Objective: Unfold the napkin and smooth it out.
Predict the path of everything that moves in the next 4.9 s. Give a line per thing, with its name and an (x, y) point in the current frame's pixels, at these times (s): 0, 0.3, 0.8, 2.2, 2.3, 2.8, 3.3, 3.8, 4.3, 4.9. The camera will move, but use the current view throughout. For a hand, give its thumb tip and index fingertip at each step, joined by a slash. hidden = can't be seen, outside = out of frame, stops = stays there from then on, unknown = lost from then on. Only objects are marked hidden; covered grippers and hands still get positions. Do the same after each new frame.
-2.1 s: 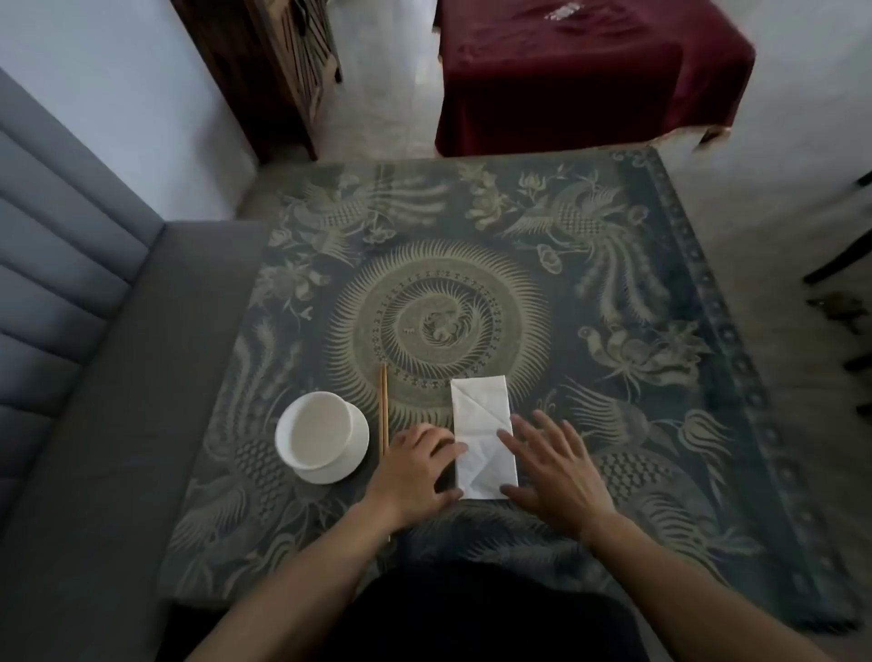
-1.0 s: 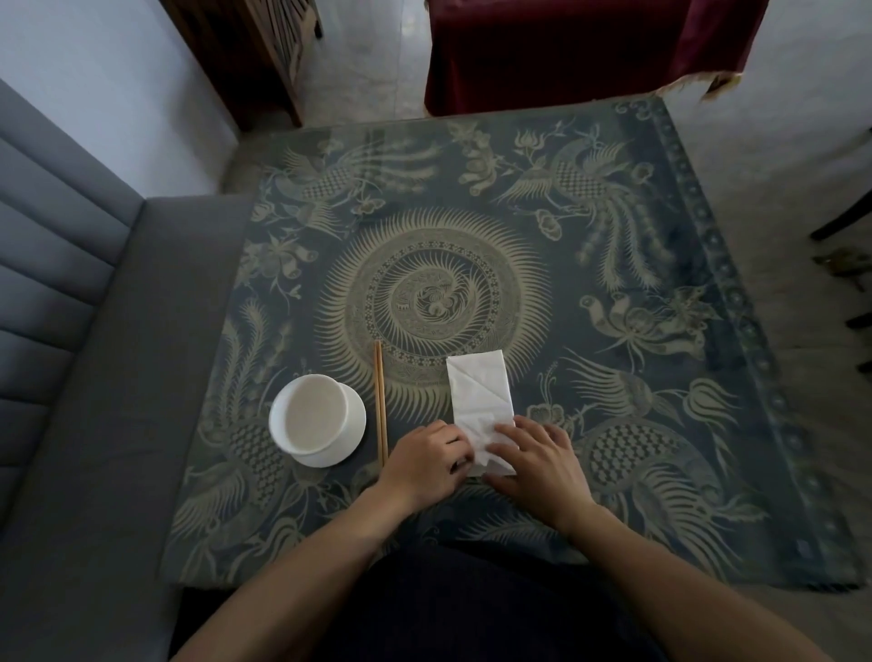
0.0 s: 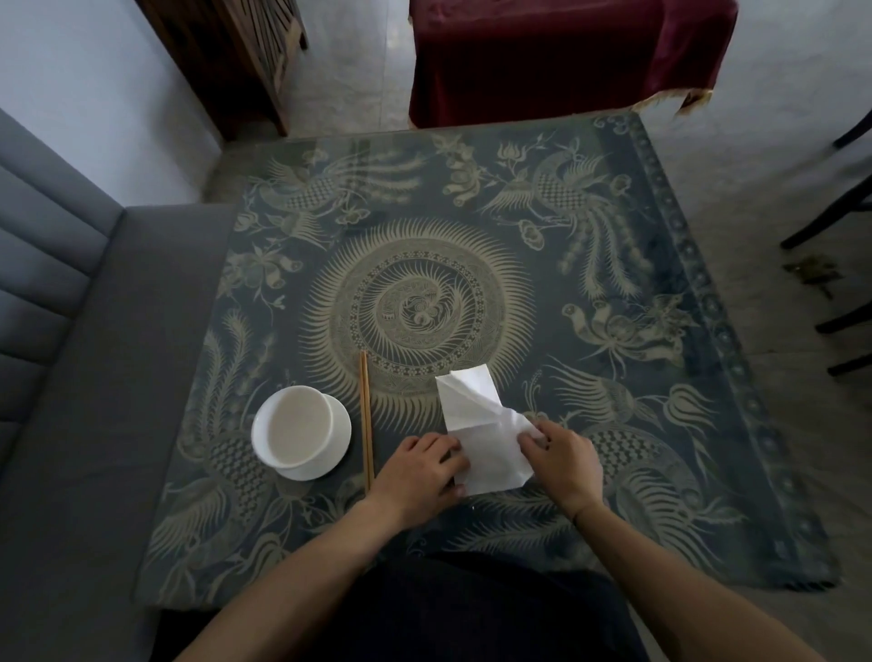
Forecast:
white paper napkin: (484, 430) (503, 422) (506, 428) (499, 430) (499, 431) (517, 418) (508, 424) (502, 423) stops
left hand: (463, 484)/(463, 460) (462, 480)/(463, 461) (458, 474)/(459, 464) (473, 441)/(452, 394) (471, 441)/(450, 394) (504, 419)/(520, 381) (505, 398)/(524, 365) (496, 396)/(492, 355) (461, 428)/(447, 392) (451, 406)/(437, 372)
right hand: (531, 438)/(539, 456) (554, 446)/(564, 467) (552, 459)/(571, 483) (519, 444)/(546, 395) (521, 445)/(550, 394) (490, 486)/(479, 443) (493, 509)/(471, 460) (516, 443)/(519, 403) (527, 441)/(546, 401) (540, 445)/(555, 406)

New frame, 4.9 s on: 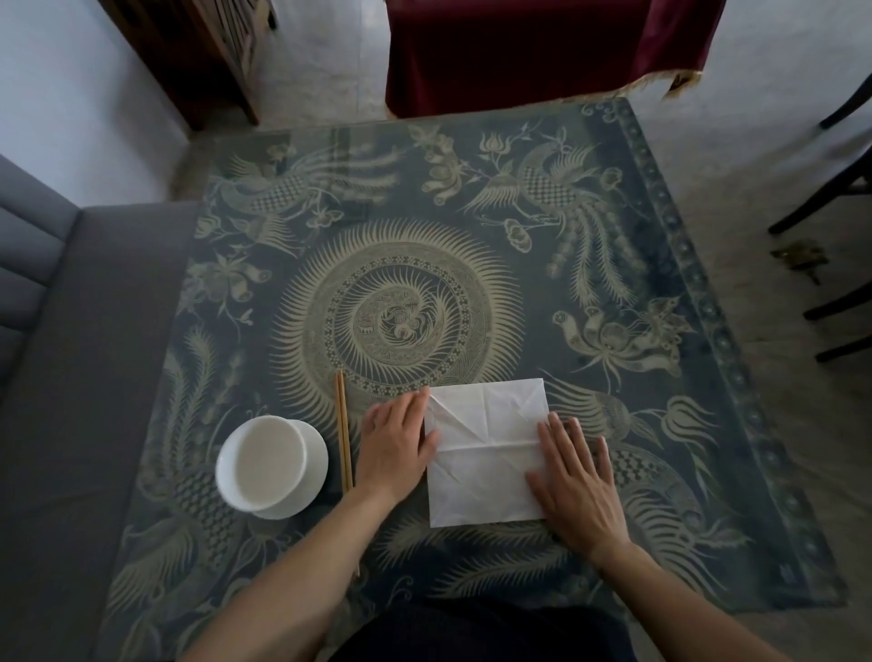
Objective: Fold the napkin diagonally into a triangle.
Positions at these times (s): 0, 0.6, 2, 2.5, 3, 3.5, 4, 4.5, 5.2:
white paper napkin: (488, 452) (485, 452) (501, 439) (502, 438) (498, 435) (487, 444) (509, 459) (485, 466) (485, 476)
left hand: (435, 429)/(420, 391) (481, 384)/(489, 370) (519, 387)/(532, 371) (533, 397)/(543, 387) (539, 390)/(547, 392) (521, 400)/(526, 398) (484, 468)/(492, 462) (459, 508)/(463, 505) (462, 522)/(462, 517)
right hand: (532, 469)/(547, 425) (521, 489)/(531, 438) (484, 527)/(470, 470) (484, 525)/(471, 471) (490, 517)/(479, 466) (482, 507)/(483, 457) (490, 526)/(493, 479) (497, 540)/(502, 495) (517, 554)/(511, 512)

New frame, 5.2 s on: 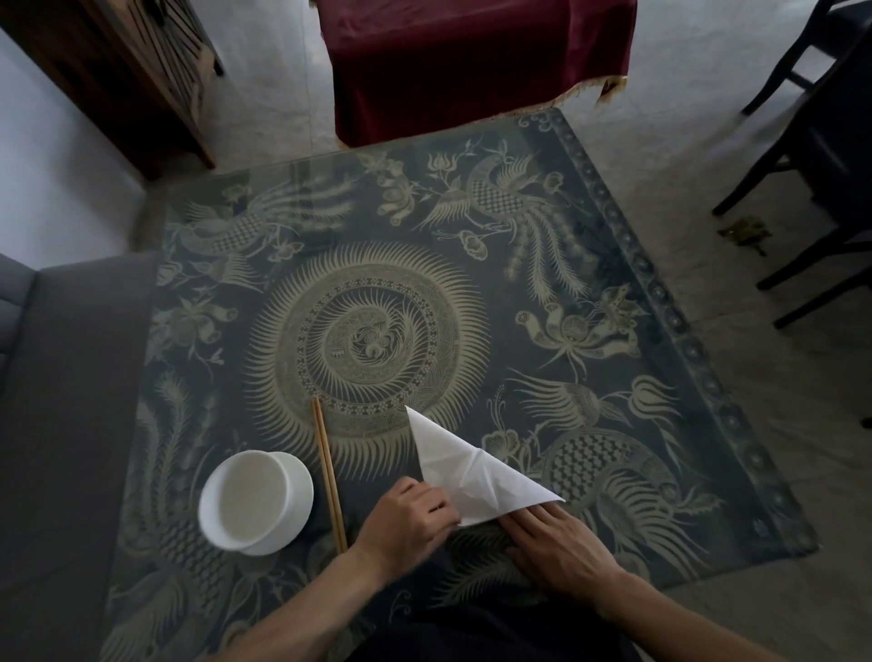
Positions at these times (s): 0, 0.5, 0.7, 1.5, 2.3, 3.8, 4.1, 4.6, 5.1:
white paper napkin: (469, 479) (468, 480) (465, 480) (443, 448) (460, 478) (479, 480) (465, 480) (502, 478) (459, 449)
left hand: (452, 528)/(451, 523) (452, 539)/(450, 526) (452, 544)/(452, 524) (491, 507)/(490, 456) (409, 429)/(399, 386) (477, 501)/(468, 451) (432, 509)/(418, 466) (497, 528)/(489, 470) (450, 484)/(444, 433)
right hand: (509, 550)/(498, 511) (534, 538)/(514, 505) (511, 550)/(504, 491) (494, 526)/(503, 468) (495, 529)/(503, 467) (486, 523)/(494, 468) (501, 524)/(511, 471) (514, 524)/(521, 467) (479, 498)/(489, 442)

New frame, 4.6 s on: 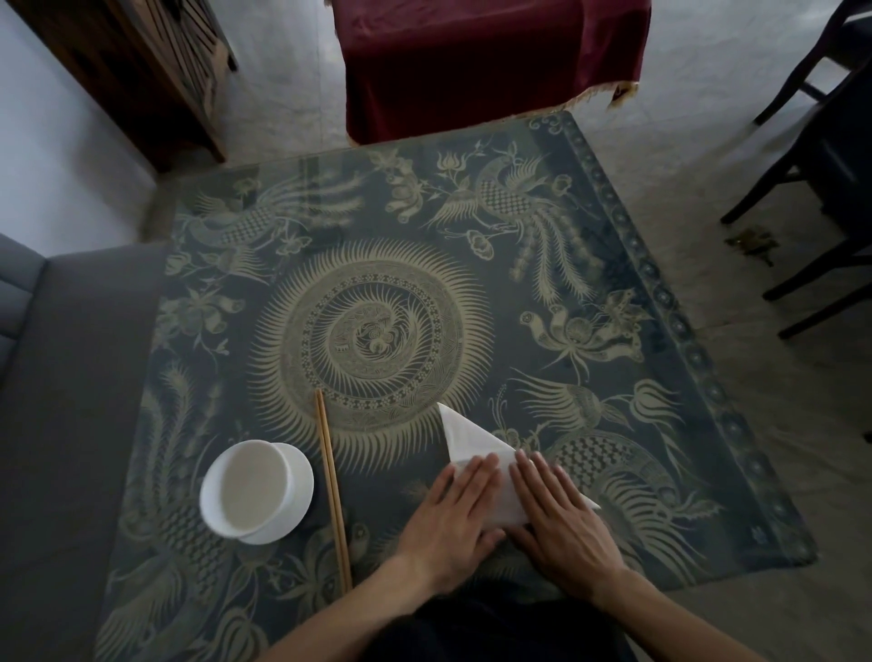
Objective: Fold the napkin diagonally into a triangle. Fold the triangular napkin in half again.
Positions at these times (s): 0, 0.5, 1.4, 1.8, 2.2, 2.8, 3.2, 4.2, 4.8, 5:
white paper napkin: (501, 476) (459, 446) (450, 448) (451, 450) (448, 443) (476, 430) (490, 444) (480, 449) (466, 445) (466, 447)
left hand: (495, 525)/(488, 468) (449, 480)/(445, 430) (422, 422)/(412, 384) (419, 392)/(419, 384) (426, 381)/(427, 377) (468, 422)/(466, 417) (492, 444)/(490, 435) (466, 475)/(464, 438) (460, 494)/(449, 442) (441, 504)/(428, 455)
right hand: (512, 522)/(520, 466) (479, 495)/(489, 440) (485, 509)/(489, 453) (483, 509)/(486, 454) (476, 513)/(479, 456) (451, 491)/(458, 439) (489, 501)/(491, 455) (513, 485)/(513, 439) (467, 494)/(480, 437) (489, 504)/(501, 450)

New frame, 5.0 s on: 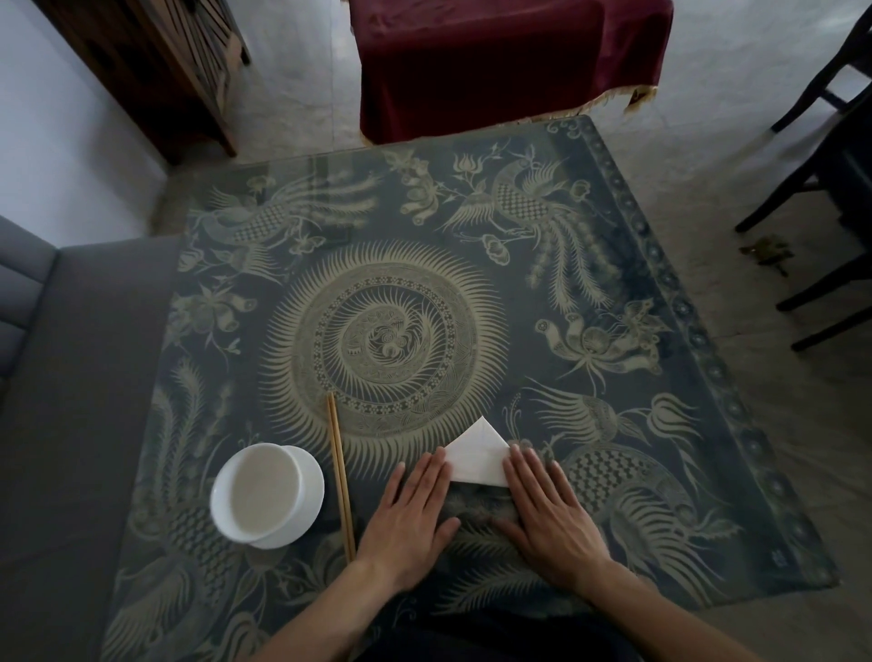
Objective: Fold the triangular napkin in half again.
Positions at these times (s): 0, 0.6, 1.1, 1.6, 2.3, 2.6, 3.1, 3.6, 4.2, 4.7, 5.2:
white paper napkin: (478, 457) (485, 455) (481, 456) (485, 455) (477, 456) (479, 456) (463, 457) (462, 468) (480, 457) (467, 456) (472, 457)
left hand: (452, 515)/(439, 463) (477, 471)/(474, 420) (478, 468)/(474, 419) (475, 495)/(464, 443) (468, 500)/(455, 452) (487, 489)/(475, 435) (433, 515)/(420, 471) (459, 490)/(451, 442) (461, 499)/(451, 447) (443, 460)/(426, 427) (448, 467)/(431, 454)
right hand: (501, 517)/(514, 462) (482, 473)/(495, 419) (478, 461)/(487, 410) (497, 500)/(508, 449) (493, 509)/(503, 458) (483, 500)/(487, 448) (477, 503)/(487, 446) (460, 479)/(462, 427) (525, 506)/(532, 460) (499, 511)/(497, 461) (498, 513)/(488, 467)

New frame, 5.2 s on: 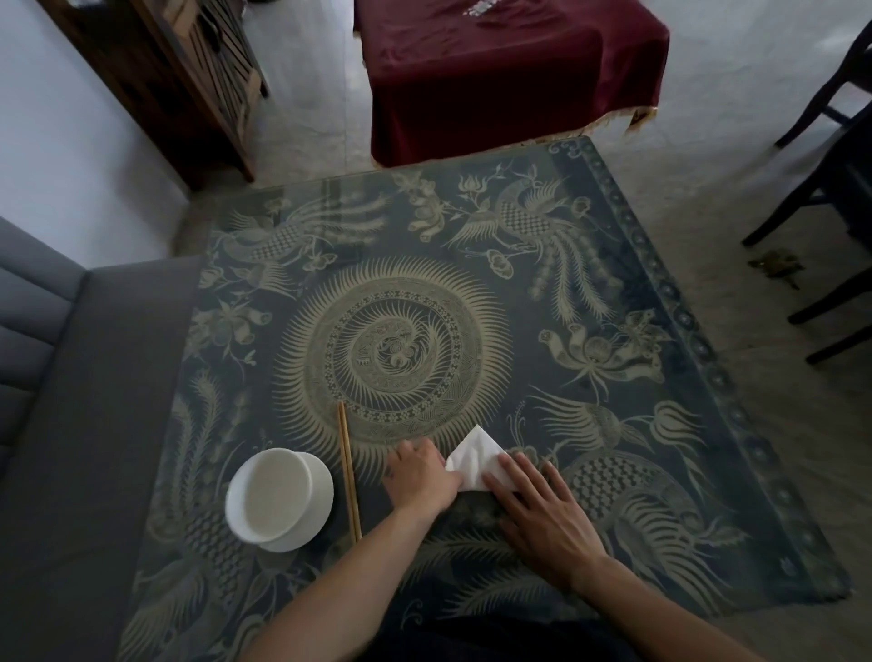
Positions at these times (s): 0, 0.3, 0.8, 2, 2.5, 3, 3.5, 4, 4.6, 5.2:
white paper napkin: (477, 463) (476, 463) (471, 461) (482, 467) (480, 472) (481, 471) (480, 479) (480, 488) (480, 480) (481, 479)
left hand: (454, 473)/(437, 460) (454, 474)/(439, 455) (438, 448)/(440, 445) (505, 507)/(495, 476) (484, 512)/(488, 494) (488, 518)/(474, 493) (467, 520)/(463, 479) (461, 528)/(458, 479) (461, 519)/(458, 473) (481, 507)/(468, 457)
right hand: (503, 518)/(493, 473) (501, 520)/(487, 475) (496, 532)/(490, 488) (511, 554)/(504, 520) (516, 540)/(504, 519) (511, 551)/(495, 506) (502, 520)/(491, 474) (473, 510)/(473, 460) (480, 495)/(491, 434) (478, 512)/(488, 437)

